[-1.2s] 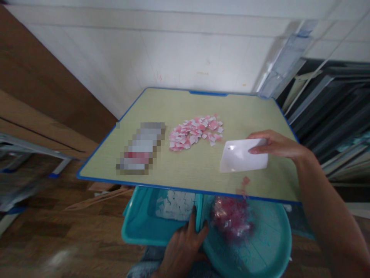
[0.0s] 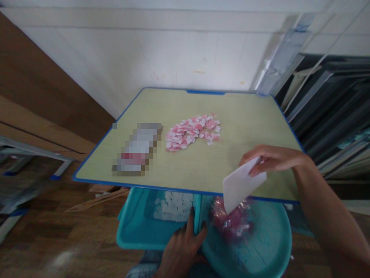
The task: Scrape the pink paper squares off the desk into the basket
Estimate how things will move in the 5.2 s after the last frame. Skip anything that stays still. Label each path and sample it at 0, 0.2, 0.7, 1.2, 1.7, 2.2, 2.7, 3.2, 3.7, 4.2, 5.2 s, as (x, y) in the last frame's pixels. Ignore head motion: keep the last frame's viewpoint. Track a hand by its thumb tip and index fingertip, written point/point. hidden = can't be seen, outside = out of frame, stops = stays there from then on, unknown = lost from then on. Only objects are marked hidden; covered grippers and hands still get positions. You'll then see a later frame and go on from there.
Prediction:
white plastic scraper: (243, 185) (244, 195) (246, 126) (244, 137) (246, 142) (244, 146) (247, 166) (246, 145) (246, 136) (246, 144) (246, 149)
right hand: (251, 177)/(241, 176) (256, 185)/(244, 185) (252, 132)/(250, 128) (251, 140)/(245, 138) (250, 144)/(245, 140) (251, 149)/(244, 146) (262, 163)/(251, 164) (250, 146)/(245, 144) (251, 139)/(245, 136) (254, 146)/(247, 144) (259, 152)/(252, 148)

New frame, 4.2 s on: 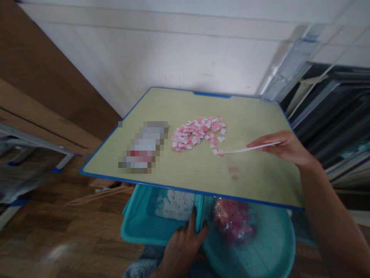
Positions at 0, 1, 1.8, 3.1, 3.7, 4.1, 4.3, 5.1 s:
white plastic scraper: (252, 148) (252, 152) (239, 153) (213, 169) (220, 158) (246, 145) (244, 145) (227, 162)
white paper square: (216, 151) (216, 151) (211, 157) (182, 187) hidden hidden hidden hidden
white paper square: hidden hidden (212, 150) (212, 150) (212, 150) (212, 150) (212, 150) (201, 177)
right hand: (259, 150)/(253, 148) (265, 157)/(258, 152) (250, 155)/(241, 154) (218, 165)/(216, 163) (228, 156)/(226, 153) (254, 145)/(251, 142) (249, 145)/(247, 141) (232, 157)/(228, 153)

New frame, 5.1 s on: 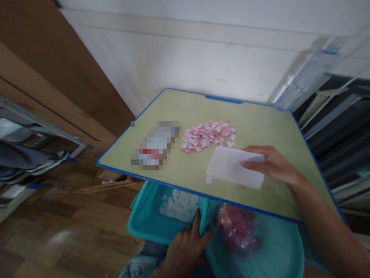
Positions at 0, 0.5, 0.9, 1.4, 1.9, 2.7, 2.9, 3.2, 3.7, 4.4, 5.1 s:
white plastic scraper: (236, 168) (244, 171) (236, 172) (240, 169) (230, 172) (224, 178) (227, 174) (250, 148) (241, 159) (254, 153) (242, 168)
white paper square: (209, 180) (208, 181) (205, 180) (203, 180) (198, 183) hidden hidden hidden hidden hidden hidden
right hand: (243, 163)/(238, 159) (246, 164)/(244, 159) (239, 168)/(237, 164) (243, 162)/(241, 157) (234, 166)/(230, 160) (230, 173)/(225, 167) (233, 169)/(229, 162) (257, 150)/(255, 145) (251, 161)/(242, 160) (270, 157)/(262, 155) (255, 167)/(246, 170)

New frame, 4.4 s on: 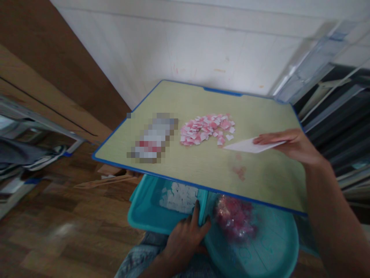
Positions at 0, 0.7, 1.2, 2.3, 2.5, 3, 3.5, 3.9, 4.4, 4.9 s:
white plastic scraper: (253, 145) (240, 161) (243, 148) (242, 164) (246, 163) (230, 171) (248, 153) (255, 141) (249, 154) (253, 169)
small bunch of pink paper squares: (240, 171) (240, 171) (240, 171) (240, 171) (240, 171) (240, 171) (240, 171) (240, 171) (242, 174) (244, 191)
right hand: (269, 150)/(261, 147) (253, 160)/(245, 163) (255, 149)/(244, 147) (254, 158)/(248, 165) (261, 157)/(254, 162) (244, 164)/(236, 174) (268, 155)/(259, 151) (262, 136)/(260, 132) (255, 150)/(252, 149) (258, 165)/(257, 163)

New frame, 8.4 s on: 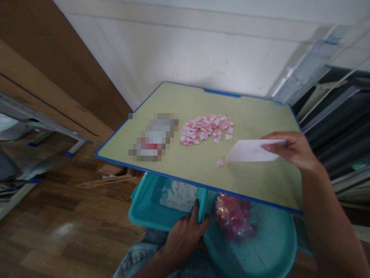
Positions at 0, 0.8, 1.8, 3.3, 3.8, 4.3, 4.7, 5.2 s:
white plastic scraper: (254, 151) (244, 146) (248, 145) (229, 165) (252, 169) (242, 153) (241, 158) (253, 173)
pink paper square: hidden hidden hidden (212, 175) (218, 180) (224, 185) stops
right hand: (261, 148)/(259, 146) (252, 148)/(246, 146) (256, 148)/(252, 146) (243, 164)/(233, 163) (263, 165)/(257, 171) (254, 153)/(245, 154) (257, 159)/(249, 161) (267, 167)/(262, 177)

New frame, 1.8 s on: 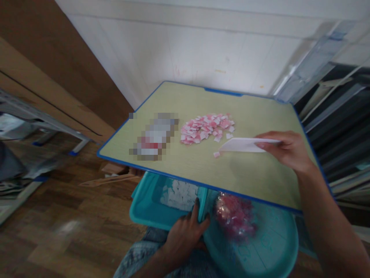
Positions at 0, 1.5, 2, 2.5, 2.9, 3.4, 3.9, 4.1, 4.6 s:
white plastic scraper: (249, 144) (229, 164) (252, 168) (243, 152) (242, 157) (253, 173) (263, 148) (258, 145) (252, 168)
pink paper square: hidden (220, 152) (220, 152) (220, 152) (220, 152) (220, 152) (220, 152) (220, 152) (248, 190)
pink paper square: hidden (212, 174) (218, 179) (224, 184) (224, 184) (224, 184) (224, 184) (224, 184) hidden
right hand: (256, 147)/(252, 145) (244, 164)/(233, 162) (264, 165)/(258, 171) (254, 153)/(246, 153) (257, 159)/(249, 160) (268, 166)/(262, 176) (273, 149)/(269, 147) (265, 142)/(262, 140) (255, 164)/(253, 163)

